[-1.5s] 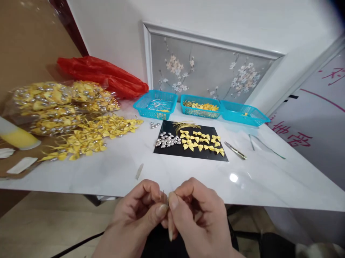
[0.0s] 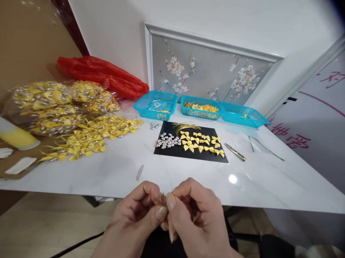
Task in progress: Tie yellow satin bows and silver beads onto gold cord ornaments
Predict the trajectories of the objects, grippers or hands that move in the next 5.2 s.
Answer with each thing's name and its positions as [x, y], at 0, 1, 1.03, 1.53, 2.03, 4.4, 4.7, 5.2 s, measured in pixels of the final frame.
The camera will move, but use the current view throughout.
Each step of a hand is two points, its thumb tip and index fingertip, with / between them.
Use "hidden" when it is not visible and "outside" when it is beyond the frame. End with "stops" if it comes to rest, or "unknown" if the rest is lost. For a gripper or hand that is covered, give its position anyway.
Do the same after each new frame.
needle with yellow thread: [164, 201] [161, 203] [161, 203] [159, 206] [155, 205] [158, 169] [174, 186] [182, 190]
left hand: [166, 204]/[159, 210] [167, 207]/[157, 214] [167, 208]/[159, 211] [147, 203]/[162, 208] [152, 206]/[154, 196] [159, 166]/[154, 174] [179, 177]/[176, 195] [183, 192]/[176, 210]
right hand: [168, 196]/[167, 213] [161, 201]/[166, 218] [161, 200]/[166, 217] [155, 203]/[161, 217] [151, 208]/[160, 221] [270, 159]/[269, 152] [194, 191]/[175, 194] [190, 166]/[191, 173]

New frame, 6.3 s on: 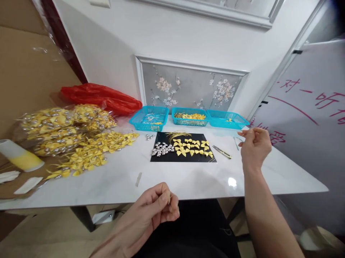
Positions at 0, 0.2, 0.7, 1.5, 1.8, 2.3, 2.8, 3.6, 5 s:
needle with yellow thread: [208, 162] [208, 166] [185, 203] [181, 201] [184, 200] [181, 202] [177, 204] [180, 197] [162, 196]
left hand: [174, 189]/[167, 206] [175, 190]/[168, 207] [180, 199]/[176, 220] [177, 197]/[172, 217] [164, 189]/[173, 196] [169, 185]/[167, 200] [174, 188]/[169, 198] [157, 182]/[154, 201] [159, 201]/[160, 196]
right hand: [250, 129]/[250, 132] [252, 129]/[254, 134] [182, 175]/[178, 182] [183, 182]/[184, 193] [184, 183]/[186, 195] [179, 181]/[179, 192] [179, 175]/[177, 178] [181, 177]/[178, 181] [172, 194]/[160, 201]

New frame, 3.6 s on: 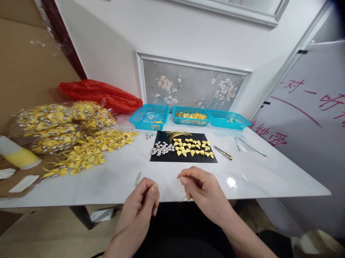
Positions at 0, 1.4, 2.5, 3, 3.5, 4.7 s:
needle with yellow thread: [181, 199] [162, 198] [178, 184] [190, 179] [205, 181] [195, 182]
left hand: [157, 183]/[154, 202] [160, 204]/[160, 198] [123, 202]/[113, 212] [149, 192]/[144, 197] [153, 193]/[155, 194] [135, 193]/[122, 198]
right hand: [183, 178]/[179, 182] [173, 196]/[160, 204] [239, 155]/[240, 157] [243, 155]/[248, 156] [288, 160]/[308, 149] [263, 158]/[271, 154]

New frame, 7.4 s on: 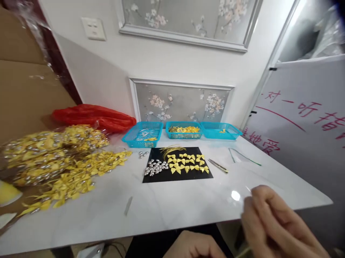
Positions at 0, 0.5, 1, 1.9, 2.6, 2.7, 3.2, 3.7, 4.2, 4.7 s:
needle with yellow thread: [243, 251] [241, 210] [241, 188] [232, 198] [188, 196] [190, 190] [175, 197] [178, 197] hidden hidden
yellow satin bow: [204, 169] [204, 169] [204, 169] [205, 168] [174, 204] [170, 203] [168, 205] [173, 204] [178, 206] [179, 208]

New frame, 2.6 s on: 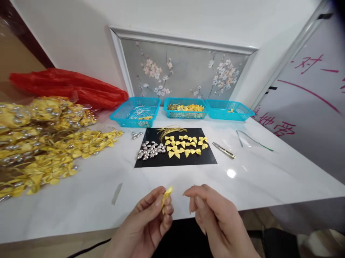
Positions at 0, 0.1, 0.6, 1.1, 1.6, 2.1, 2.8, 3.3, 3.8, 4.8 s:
needle with yellow thread: [184, 195] [188, 188] [167, 196] [171, 196] hidden hidden hidden hidden hidden hidden
yellow satin bow: [167, 196] [162, 194] [160, 196] [164, 200] [170, 207] [171, 209] [174, 214] [174, 213] [175, 215] [178, 219]
left hand: [167, 199]/[163, 191] [162, 203]/[160, 192] [157, 204]/[158, 191] [161, 201]/[158, 193] [168, 208]/[166, 205] [166, 211]/[167, 205] [171, 214]/[170, 212] [170, 212]/[171, 212] [171, 214]/[173, 216] [171, 219]/[173, 217]
right hand: [198, 201]/[184, 195] [196, 203]/[185, 187] [181, 204]/[166, 206] [183, 204]/[167, 206] [181, 203]/[167, 210] [181, 204]/[166, 210] [183, 207]/[171, 219] [182, 206]/[171, 217] [183, 208]/[173, 221] [183, 211]/[176, 226]

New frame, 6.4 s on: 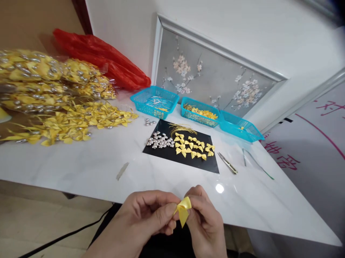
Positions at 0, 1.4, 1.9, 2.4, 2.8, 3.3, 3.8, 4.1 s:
needle with yellow thread: hidden [167, 213] [195, 208] [222, 204] [171, 187] [168, 193] [181, 184] [177, 180]
yellow satin bow: [183, 209] [176, 198] [157, 181] [153, 176] [177, 172] [172, 177] [187, 174] [187, 174]
silver bead: hidden hidden hidden hidden hidden [156, 143] [161, 159] [168, 178]
left hand: [179, 206]/[180, 209] [172, 196]/[177, 195] [153, 178]/[155, 175] [149, 173]/[151, 171] [171, 173]/[175, 174] [158, 144]/[159, 145] [162, 154]/[162, 158] [169, 177]/[170, 173]
right hand: [185, 206]/[176, 212] [192, 196]/[183, 197] unknown

